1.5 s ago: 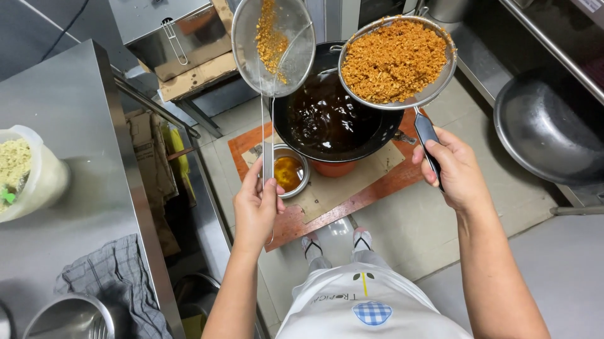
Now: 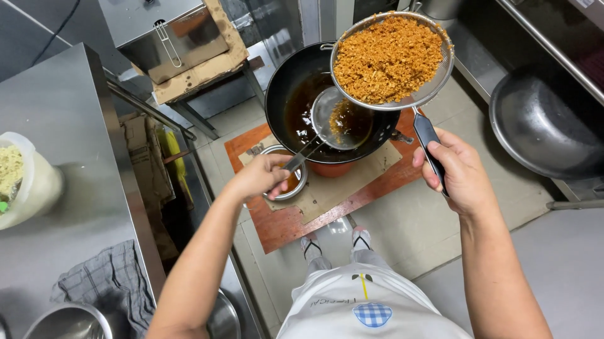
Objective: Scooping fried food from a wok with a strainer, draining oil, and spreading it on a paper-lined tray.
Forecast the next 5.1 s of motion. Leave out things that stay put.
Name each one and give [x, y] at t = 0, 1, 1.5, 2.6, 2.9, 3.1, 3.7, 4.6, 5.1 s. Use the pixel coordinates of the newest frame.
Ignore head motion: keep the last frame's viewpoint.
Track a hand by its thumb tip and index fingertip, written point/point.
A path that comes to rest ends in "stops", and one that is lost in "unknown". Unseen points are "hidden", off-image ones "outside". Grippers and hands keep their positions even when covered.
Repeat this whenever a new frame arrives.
fine-mesh metal skimmer: [341, 119] [293, 39] [288, 60] [342, 60] [347, 50] [352, 47] [257, 23] [289, 67] [292, 98]
large mesh strainer with black handle: [392, 61] [387, 42] [378, 56] [340, 85] [341, 83] [339, 81] [348, 55] [371, 42] [371, 51]
left hand: [286, 174]/[290, 159] [276, 154]/[270, 128] [273, 165]/[267, 146] [300, 178]/[306, 156] [299, 174]/[306, 153] [299, 170]/[306, 147] [262, 154]/[249, 125] [267, 150]/[266, 131] [239, 160]/[252, 136]
right hand: [431, 143]/[420, 129] [437, 132]/[418, 123] [417, 140]/[407, 125] [375, 149]/[367, 132] [377, 147]/[369, 129] [378, 145]/[370, 127] [393, 134]/[383, 117] [422, 123]/[409, 107] [423, 129]/[403, 119]

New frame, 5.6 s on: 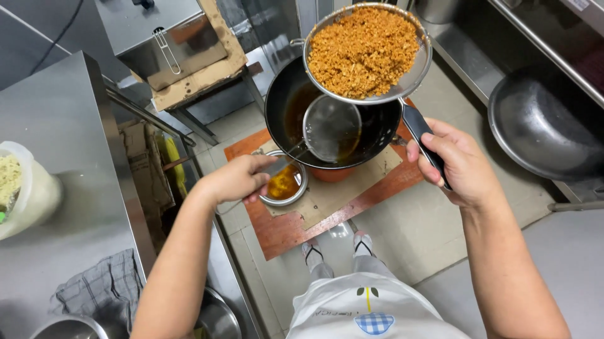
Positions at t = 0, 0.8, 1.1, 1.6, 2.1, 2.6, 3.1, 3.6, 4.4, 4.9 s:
fine-mesh metal skimmer: [332, 129] [296, 74] [288, 77] [293, 68] [275, 82] [277, 84] [265, 107] [265, 181] [275, 173] [275, 173]
large mesh strainer with black handle: [367, 54] [359, 44] [364, 43] [367, 45] [351, 82] [351, 81] [350, 102] [326, 112] [279, 135] [66, 321]
left hand: [266, 179]/[280, 161] [269, 157]/[269, 134] [266, 158]/[263, 137] [275, 159]/[273, 135] [261, 188]/[257, 166] [267, 198]/[260, 176] [272, 216]/[263, 195] [277, 226]/[279, 223] [238, 284]/[219, 270] outside
right hand: [422, 136]/[404, 132] [419, 128]/[398, 118] [421, 129]/[405, 113] [421, 132]/[406, 116] [376, 161]/[372, 145] [372, 167]/[369, 150] [377, 168]/[372, 156] [370, 176]/[368, 185] [343, 187]/[336, 179] [174, 331]/[160, 320]

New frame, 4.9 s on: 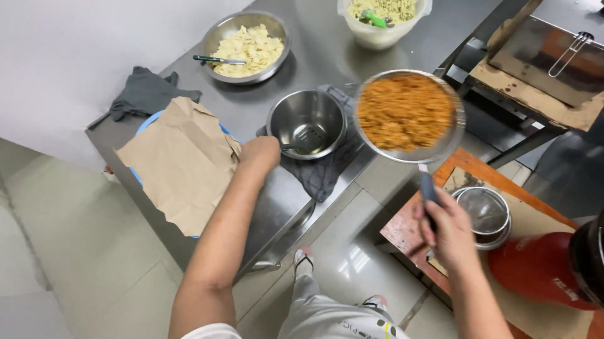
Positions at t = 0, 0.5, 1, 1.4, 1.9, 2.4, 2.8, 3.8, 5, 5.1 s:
large mesh strainer with black handle: [409, 116] [305, 111] [302, 112] [307, 117] stops
black slotted spatula: [289, 146] [244, 139] [210, 93] [257, 104] [266, 103] [266, 121] [267, 107] [285, 101] [274, 139] [268, 132]
left hand: [273, 149]/[271, 152] [229, 152]/[232, 148] [184, 144]/[183, 129] [224, 148]/[228, 135] [231, 135]/[241, 119] [226, 150]/[240, 135] [233, 136]/[244, 121] [247, 132]/[259, 119] [255, 185]/[256, 174] [250, 183]/[251, 171]
right hand: [430, 202]/[423, 184] [326, 176]/[323, 163] [319, 173]/[317, 160] [321, 176]/[319, 165] stops

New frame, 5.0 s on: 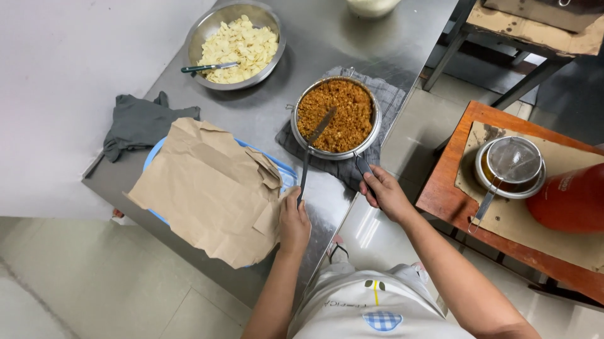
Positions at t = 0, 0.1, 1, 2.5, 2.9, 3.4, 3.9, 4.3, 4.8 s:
large mesh strainer with black handle: [336, 116] [336, 116] [335, 115] [216, 157] [205, 161] [193, 166] [176, 168] stops
black slotted spatula: [309, 146] [302, 141] [297, 155] [182, 234] [181, 237] [180, 240] [179, 239] [180, 238] [172, 242]
left hand: [301, 201]/[299, 189] [297, 201]/[294, 187] [295, 207]/[292, 194] [226, 254]/[218, 260] [227, 254]/[219, 260] [226, 253]/[219, 260] [226, 254]/[219, 261] [227, 253]/[220, 260] [206, 268]/[209, 269]
right hand: [367, 174]/[361, 166] [367, 173]/[360, 166] [367, 160]/[354, 170] [252, 200]/[253, 190] [247, 198]/[246, 186] [244, 196]/[237, 181] [221, 194]/[211, 180] [212, 191]/[202, 178] [217, 186]/[212, 175]

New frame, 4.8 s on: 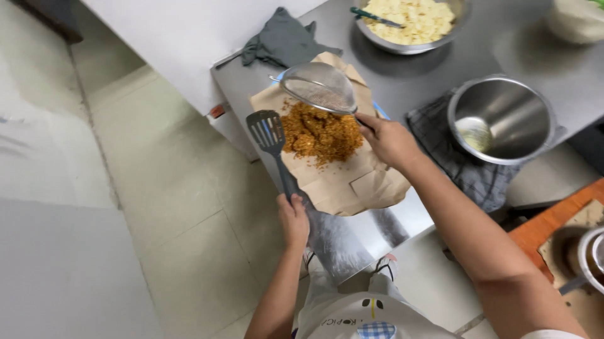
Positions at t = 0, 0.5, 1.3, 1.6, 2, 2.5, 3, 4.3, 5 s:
large mesh strainer with black handle: [319, 89] [435, 84] [503, 117] stops
black slotted spatula: [277, 157] [286, 159] [312, 152] [412, 132] [560, 127] outside outside outside outside
green-handled knife: [377, 18] [377, 18] [377, 18] [377, 18] [377, 18] [377, 18] [385, 24] [320, 138] [313, 149]
left hand: [294, 195]/[293, 197] [299, 200]/[297, 201] [320, 201]/[325, 200] [429, 195]/[428, 184] [498, 165]/[496, 152] [386, 36]/[379, 13] [366, 25]/[368, 24] [310, 149]/[312, 137] [300, 157]/[304, 145]
right hand: [360, 127]/[356, 115] [455, 157]/[445, 141] [518, 183]/[516, 177] [468, 227]/[455, 206] [564, 221]/[538, 211] outside outside outside [597, 232]/[568, 220]

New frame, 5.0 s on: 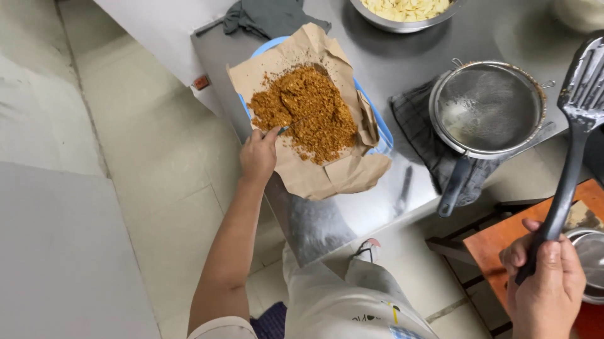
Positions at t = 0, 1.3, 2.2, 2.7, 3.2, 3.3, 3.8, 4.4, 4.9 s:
black slotted spatula: [578, 137] [476, 182] [435, 170] [438, 168] [435, 164] [430, 166] [428, 167] stops
green-handled knife: [285, 129] [271, 119] [260, 93] [281, 85] [261, 92] [258, 89] [252, 82] [288, 115] [304, 121]
left hand: [272, 137]/[277, 125] [249, 125]/[260, 117] [246, 103]/[251, 93] [269, 88]/[277, 82] [248, 98]/[256, 89] [246, 97]/[253, 85] [244, 87]/[250, 80] [269, 122]/[281, 111] [287, 131]/[295, 122]
right hand: [552, 237]/[528, 222] [426, 269]/[419, 253] [397, 252]/[390, 236] [398, 253]/[392, 235] [397, 249]/[390, 233] [394, 248]/[386, 234] [392, 249]/[385, 233] [392, 251]/[384, 235] [394, 255]/[386, 239]

